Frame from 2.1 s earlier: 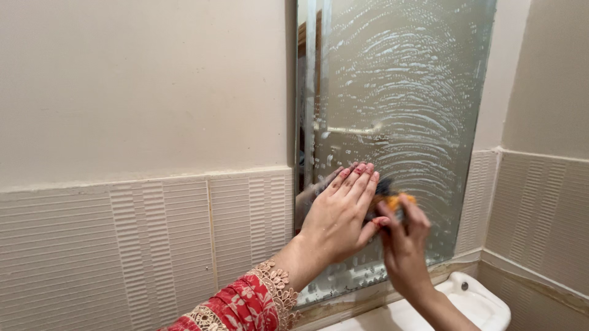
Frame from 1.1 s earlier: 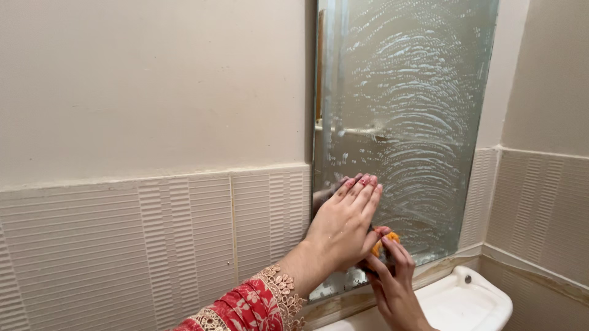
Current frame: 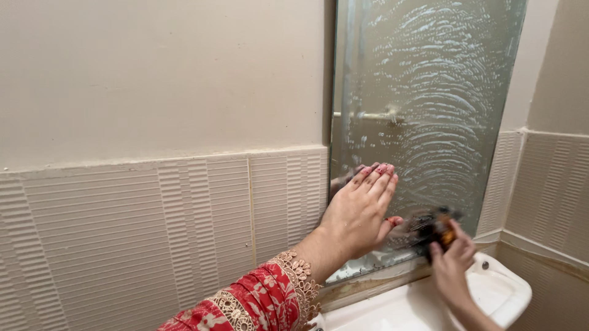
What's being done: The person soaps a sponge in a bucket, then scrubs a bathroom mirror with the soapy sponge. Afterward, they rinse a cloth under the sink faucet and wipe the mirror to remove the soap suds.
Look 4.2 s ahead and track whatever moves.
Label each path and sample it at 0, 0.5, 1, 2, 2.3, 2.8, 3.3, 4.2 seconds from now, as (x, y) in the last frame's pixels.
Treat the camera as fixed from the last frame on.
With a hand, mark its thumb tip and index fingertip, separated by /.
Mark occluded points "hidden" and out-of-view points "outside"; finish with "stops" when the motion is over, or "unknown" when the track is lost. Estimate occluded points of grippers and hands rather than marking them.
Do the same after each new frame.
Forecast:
orange and dark gray scrubbing sponge: (440, 234) (432, 228) (464, 224) (438, 233) (411, 240) (452, 225) (380, 246) (354, 254)
left hand: (402, 218)/(392, 173) (398, 216)/(389, 173) (393, 219)/(388, 175) (369, 225)/(384, 178) (382, 235)/(385, 178) (359, 221)/(379, 182) (358, 211)/(373, 177) (337, 203)/(360, 160)
right hand: (435, 245)/(453, 225) (426, 241)/(442, 219) (457, 227)/(481, 212) (431, 244)/(450, 223) (407, 253)/(420, 228) (445, 232)/(467, 212) (383, 273)/(369, 255) (371, 279)/(337, 271)

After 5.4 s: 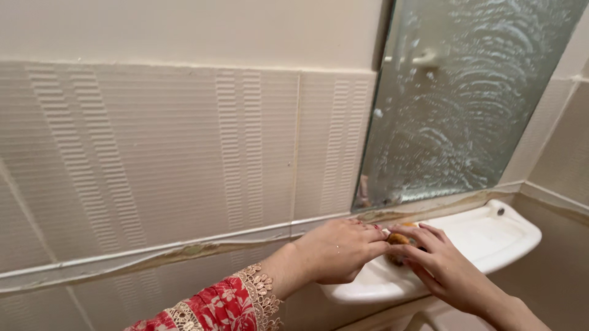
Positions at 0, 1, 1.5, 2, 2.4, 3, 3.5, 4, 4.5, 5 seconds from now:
orange and dark gray scrubbing sponge: (402, 245) (418, 242) stops
beige cloth: hidden outside outside outside (507, 248) (531, 189) outside (564, 156) (582, 117) outside
left hand: (362, 257)/(393, 246) outside outside outside/(413, 276) (459, 248)/(471, 196) (486, 202)/(524, 156) (514, 266)/(499, 252) (576, 152)/(561, 101) (583, 201)/(508, 122) (508, 229)/(514, 228)
right hand: (407, 264)/(388, 249) outside outside (480, 319)/(471, 288) (533, 279)/(538, 210) (583, 173)/(537, 155) outside (578, 147)/(548, 153) outside/(580, 109) outside

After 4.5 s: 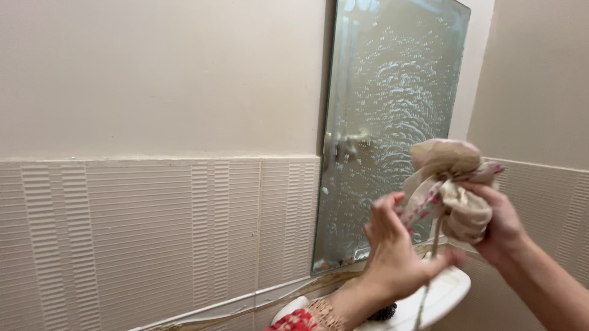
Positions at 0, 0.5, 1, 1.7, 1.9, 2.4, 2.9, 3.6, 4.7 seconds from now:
beige cloth: (451, 188) (481, 177) (433, 206) (380, 128) (372, 128) (368, 150) (364, 204) (409, 224) (356, 218)
left hand: (457, 252)/(402, 197) (427, 280)/(432, 278) (417, 201)/(420, 179) (347, 156)/(356, 129) (351, 161)/(358, 125) (350, 157)/(358, 118) (346, 160)/(361, 126) (347, 173)/(360, 141) (351, 174)/(359, 141)
right hand: (466, 183)/(449, 183) (494, 174)/(476, 170) (430, 204)/(418, 197) (379, 147)/(388, 105) (359, 162)/(373, 117) (355, 180)/(361, 150) (357, 232)/(356, 207) (417, 209)/(403, 202) (353, 242)/(341, 221)

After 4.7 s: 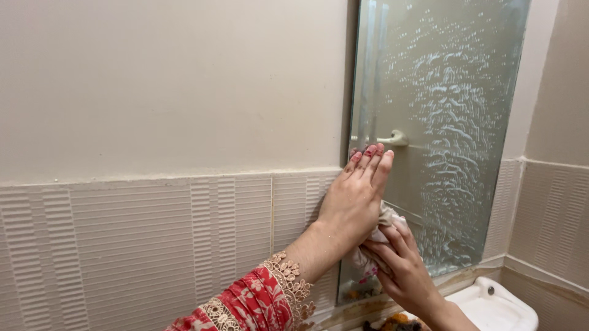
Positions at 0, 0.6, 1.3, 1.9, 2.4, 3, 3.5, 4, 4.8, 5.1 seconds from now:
beige cloth: (384, 237) (375, 270) (391, 285) (429, 271) (465, 262) (429, 234) (420, 227) (453, 192) (472, 261) (510, 252)
left hand: (376, 187)/(385, 148) (369, 225)/(376, 183) (375, 237)/(374, 190) (357, 233)/(375, 192) (355, 231)/(373, 192) (383, 230)/(402, 187) (396, 216)/(406, 182) stops
right hand: (380, 266)/(365, 242) (378, 293)/(362, 273) (407, 311)/(387, 300) (440, 295)/(422, 280) (464, 254)/(459, 238) (420, 247)/(437, 209) (412, 243)/(419, 211) (444, 191)/(458, 171) (474, 242)/(488, 236) (531, 232)/(503, 232)

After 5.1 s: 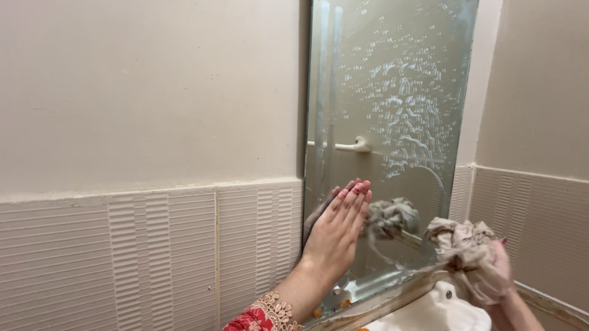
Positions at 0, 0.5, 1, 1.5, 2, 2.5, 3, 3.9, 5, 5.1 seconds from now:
beige cloth: (467, 256) (428, 217) (379, 247) (398, 274) (437, 268) (428, 237) (432, 233) (384, 252) (402, 221) (397, 219)
right hand: (485, 235)/(460, 236) (438, 202)/(439, 202) (372, 279)/(376, 251) (396, 303)/(396, 282) (437, 274)/(446, 251) (418, 245)/(439, 222) (421, 240)/(436, 221) (372, 279)/(374, 255) (391, 241)/(399, 215) (385, 245)/(391, 217)

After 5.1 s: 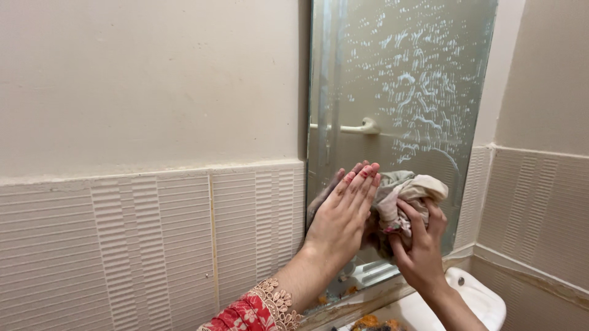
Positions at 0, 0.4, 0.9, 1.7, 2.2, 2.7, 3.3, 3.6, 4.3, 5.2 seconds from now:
beige cloth: (410, 207) (452, 227) (461, 261) (431, 154) (462, 183) (466, 248) (460, 168) (439, 165) (417, 163) (352, 263)
left hand: (362, 214)/(375, 174) (358, 214)/(374, 174) (356, 212)/(373, 172) (358, 218)/(371, 177) (359, 215)/(371, 174) (358, 215)/(372, 173) (360, 219)/(378, 173) (343, 206)/(373, 157) (340, 166)/(345, 115) (328, 161)/(342, 114)
right hand: (396, 234)/(404, 205) (442, 231)/(461, 210) (454, 250)/(472, 239) (425, 168)/(424, 135) (462, 183)/(477, 164) (467, 235)/(473, 224) (450, 158)/(489, 134) (429, 162)/(452, 134) (409, 175)/(420, 135) (372, 291)/(354, 255)

